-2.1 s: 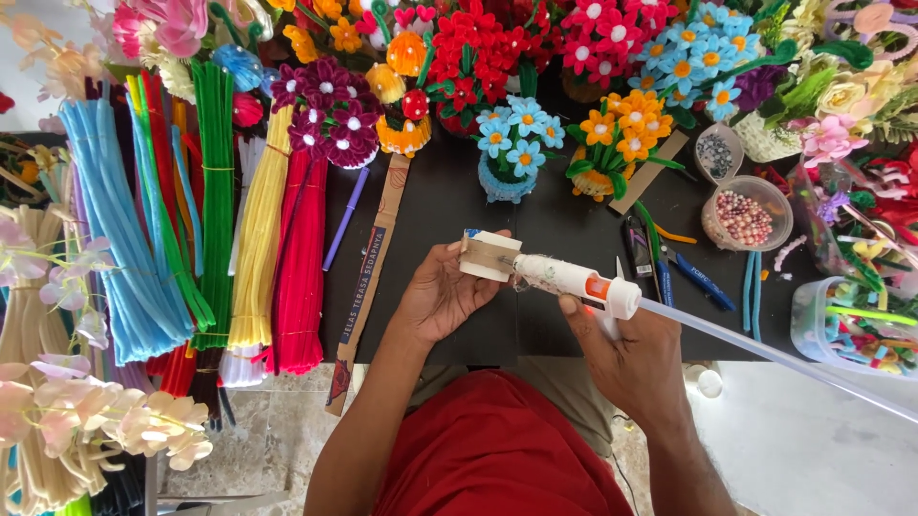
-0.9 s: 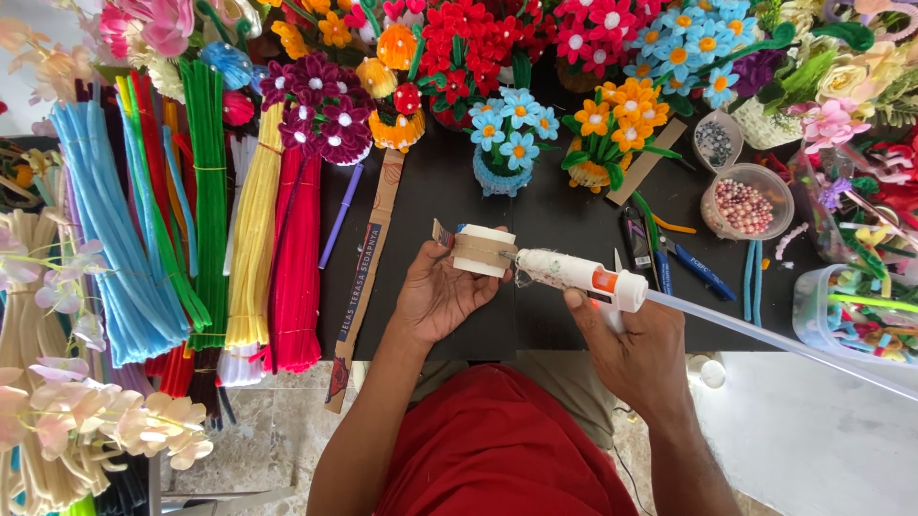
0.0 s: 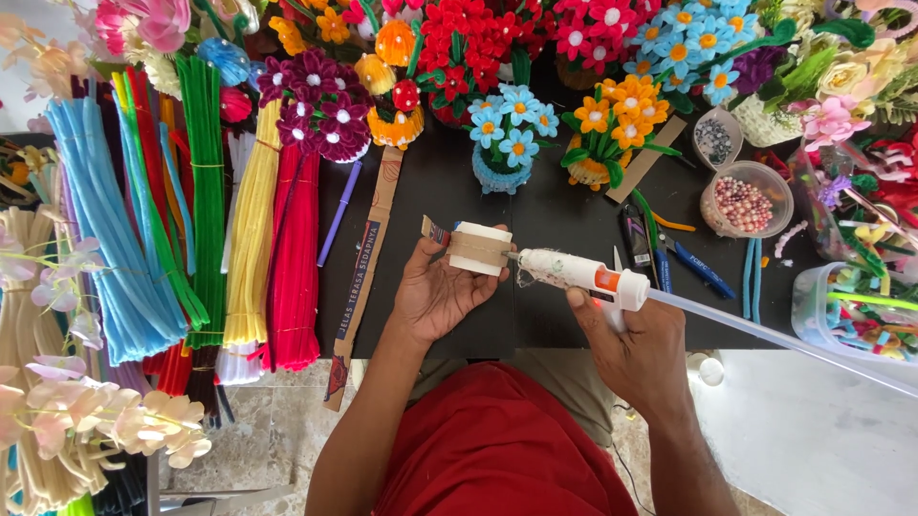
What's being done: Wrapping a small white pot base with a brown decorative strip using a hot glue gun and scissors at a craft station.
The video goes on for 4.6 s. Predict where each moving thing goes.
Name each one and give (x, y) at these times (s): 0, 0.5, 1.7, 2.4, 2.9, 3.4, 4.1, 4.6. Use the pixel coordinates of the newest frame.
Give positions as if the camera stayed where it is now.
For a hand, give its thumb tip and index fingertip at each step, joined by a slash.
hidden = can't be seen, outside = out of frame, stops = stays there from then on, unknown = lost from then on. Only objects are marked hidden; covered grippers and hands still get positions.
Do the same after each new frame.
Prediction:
small white pot base: (479, 248) (478, 247) (418, 264) (465, 252) (472, 247) (478, 253) (485, 264) (487, 271)
white hot glue gun: (582, 275) (583, 274) (521, 266) (527, 273) (537, 269) stops
wide brown cardboard strip: (476, 248) (476, 247) (418, 269) (486, 264) (499, 264) (505, 269) (496, 274) (496, 281)
left hand: (437, 241)/(499, 230) (436, 240)/(497, 228) (373, 269)/(419, 226) (452, 261)/(450, 221) (470, 262)/(448, 215) (476, 269)/(455, 218) (462, 272)/(477, 229) (459, 276)/(483, 235)
right hand: (580, 303)/(594, 317) (582, 301)/(593, 314) (510, 278)/(531, 305) (525, 287)/(562, 286) (547, 316)/(562, 284) (570, 268)/(564, 276) (551, 263)/(547, 278) (540, 267)/(537, 282)

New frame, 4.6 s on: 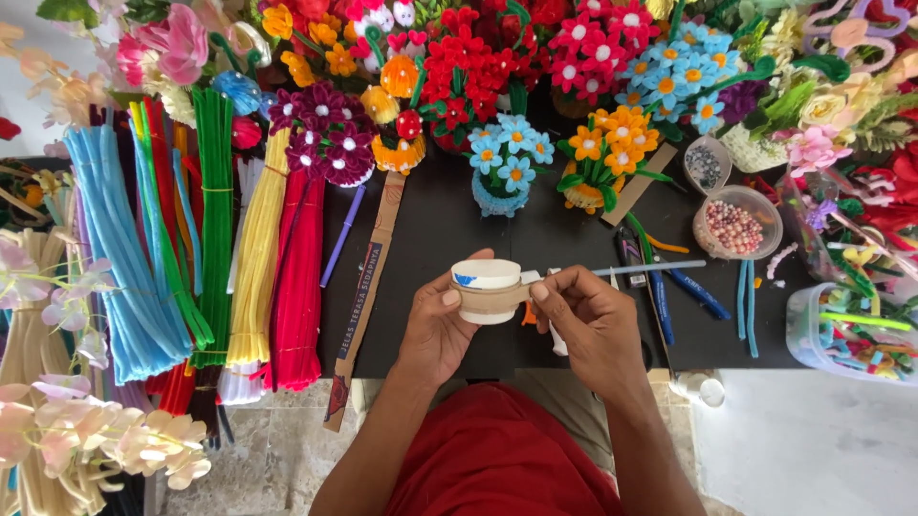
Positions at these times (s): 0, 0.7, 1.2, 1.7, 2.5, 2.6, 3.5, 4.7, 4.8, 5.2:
small white pot base: (486, 290) (487, 293) (490, 293) (494, 293) (521, 293) (520, 292) (498, 295) (508, 298) stops
wide brown cardboard strip: (495, 300) (492, 304) (493, 304) (496, 303) (521, 315) (520, 315) (505, 310) (509, 318) stops
left hand: (460, 294)/(483, 254) (456, 300)/(489, 262) (457, 295)/(497, 264) (462, 292)/(493, 269) (482, 294)/(504, 251) (485, 298)/(508, 266) (499, 318)/(499, 269) (527, 331)/(514, 271) (527, 331)/(514, 274) (528, 329)/(508, 269)
right hand: (538, 286)/(535, 300) (529, 289)/(527, 305) (531, 290)/(527, 308) (535, 291)/(531, 309) (563, 302)/(564, 316) (558, 308)/(561, 319) (521, 325)/(551, 300) (532, 321)/(541, 322) (531, 323)/(538, 323) (535, 321)/(540, 329)

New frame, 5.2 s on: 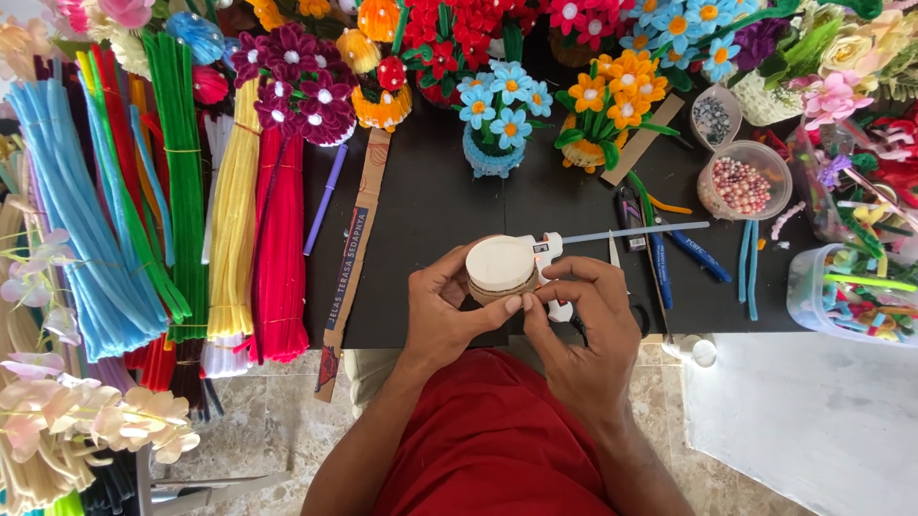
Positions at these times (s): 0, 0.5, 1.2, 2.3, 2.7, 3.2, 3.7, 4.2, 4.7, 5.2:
small white pot base: (502, 268) (503, 271) (455, 268) (441, 256) (465, 252) (474, 253) stops
white hot glue gun: (542, 254) (542, 254) (530, 258) (617, 279) (592, 323) (575, 317) (555, 321) (542, 333) stops
wide brown cardboard strip: (503, 291) (503, 289) (457, 267) (441, 258) (469, 265) (477, 269) stops
left hand: (523, 300)/(502, 236) (517, 296)/(502, 240) (421, 262)/(476, 248) (408, 248)/(463, 238) (447, 268)/(487, 223) (456, 270)/(493, 228) (461, 272)/(495, 220) (460, 271)/(495, 225) (462, 270)/(494, 230) (460, 269)/(494, 233)
right hand: (531, 292)/(536, 300) (532, 289)/(537, 293) (512, 293)/(561, 269) (585, 325)/(577, 309) (557, 339)/(557, 313) (546, 330)/(560, 301) (529, 338)/(545, 322) (528, 339)/(544, 331) stops

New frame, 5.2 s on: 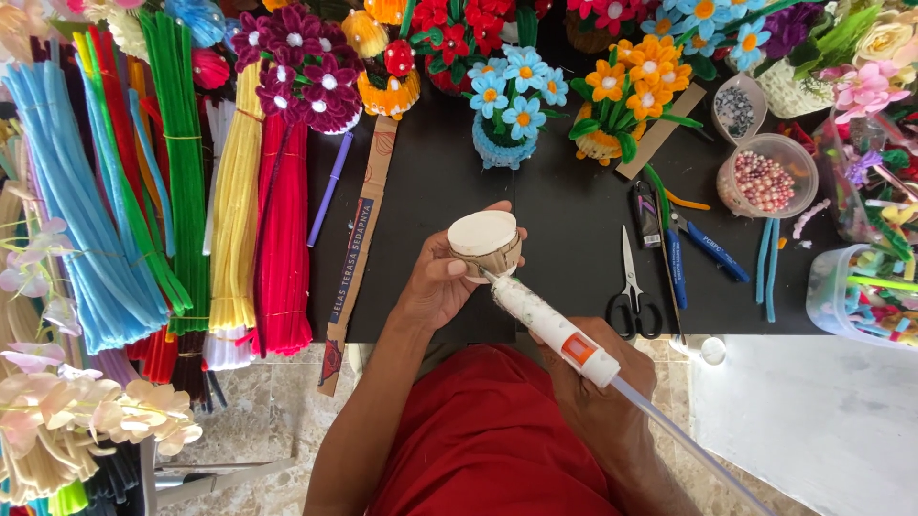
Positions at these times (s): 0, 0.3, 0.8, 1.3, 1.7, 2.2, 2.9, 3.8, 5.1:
small white pot base: (485, 245) (486, 245) (486, 246) (489, 247) (489, 249) (487, 249) (425, 227) (400, 233) (422, 241)
white hot glue gun: (554, 330) (555, 328) (557, 325) (561, 322) (564, 320) (579, 312) (603, 266) (561, 247) (553, 258)
wide brown cardboard strip: (491, 261) (492, 260) (492, 259) (493, 257) (492, 257) (489, 258) (430, 233) (405, 237) (426, 247)
left hand: (467, 262)/(502, 225) (467, 263)/(501, 227) (467, 264)/(506, 220) (474, 268)/(509, 214) (476, 265)/(510, 214) (477, 262)/(506, 217) (414, 241)/(437, 193) (382, 248)/(404, 202) (421, 252)/(424, 216)
right hand: (539, 337)/(558, 327) (540, 337)/(559, 326) (539, 338)/(560, 323) (538, 336)/(562, 321) (539, 335)/(560, 328) (551, 331)/(575, 311) (582, 278)/(591, 331) (546, 266)/(574, 301) (551, 299)/(584, 276)

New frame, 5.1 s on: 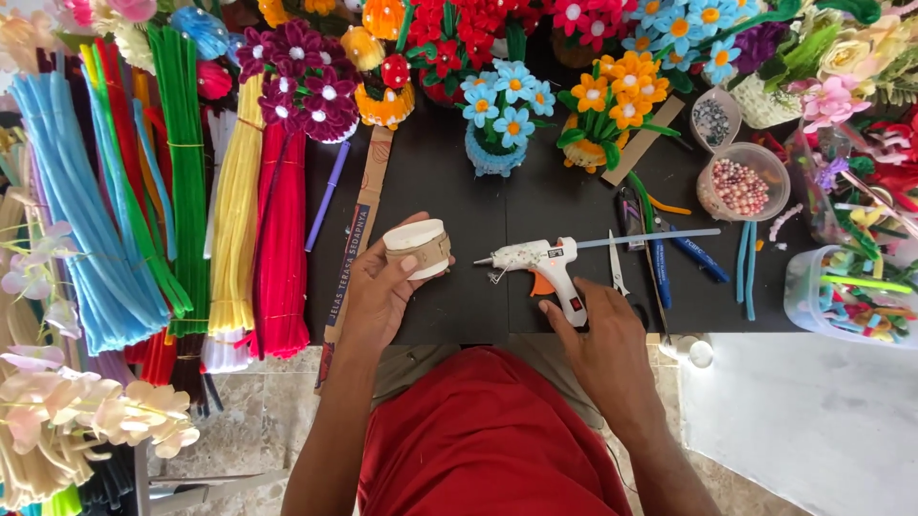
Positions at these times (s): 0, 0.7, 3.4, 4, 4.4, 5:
small white pot base: (417, 249) (410, 234) (409, 218) stops
wide brown cardboard strip: (422, 255) (424, 243) (426, 236) stops
narrow brown cardboard strip: hidden hidden hidden (643, 441) (495, 374) (455, 329)
left hand: (418, 257)/(422, 223) (432, 256)/(403, 207) (388, 390)/(383, 392) (636, 412)/(621, 381) (529, 374)/(545, 369) (475, 323)/(484, 315)
right hand: (544, 302)/(575, 280) (726, 391)/(711, 395) (609, 316)/(608, 323) (637, 426)/(645, 418) (581, 405)/(582, 388) (604, 326)/(626, 322)

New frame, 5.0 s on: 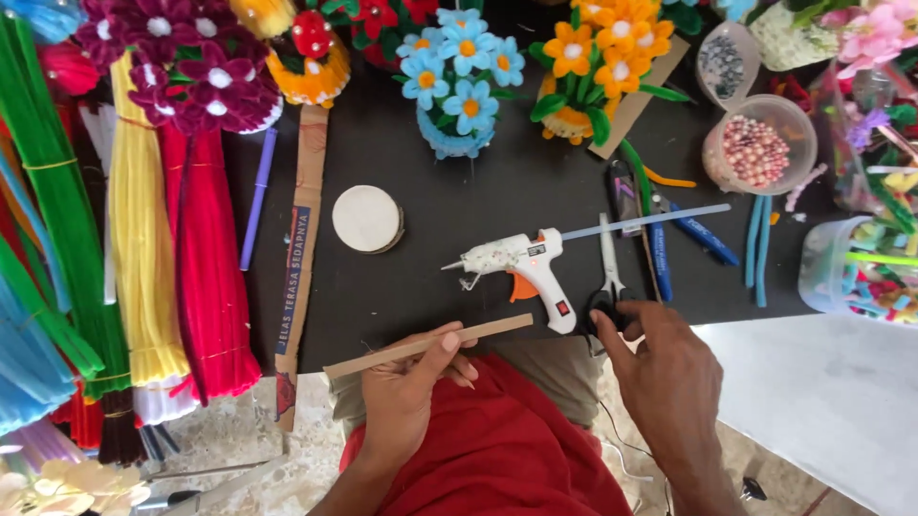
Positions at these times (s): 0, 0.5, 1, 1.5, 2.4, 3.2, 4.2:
small white pot base: (367, 219) (367, 219) (367, 219) (367, 219) (367, 219) (367, 219) (463, 290)
wide brown cardboard strip: (397, 232) (397, 232) (397, 232) (397, 232) (397, 232) (397, 232) (464, 294)
narrow brown cardboard strip: (429, 344) (422, 343) (404, 348) (420, 344) (497, 438) (638, 400) (508, 331)
black-handled scissors: (612, 281) (617, 287) (615, 288) (622, 293) (650, 380) (769, 374) (649, 319)
left hand: (451, 337)/(461, 323) (441, 331)/(456, 338) (426, 336)/(444, 342) (440, 334)/(450, 342) (540, 441)/(519, 431) (390, 277)/(322, 248) (451, 323)/(467, 240)
right hand: (598, 320)/(623, 313) (597, 327)/(624, 320) (591, 317)/(622, 314) (613, 329)/(645, 332) (596, 412)/(582, 395) (687, 383)/(677, 367) (531, 354)/(534, 340)

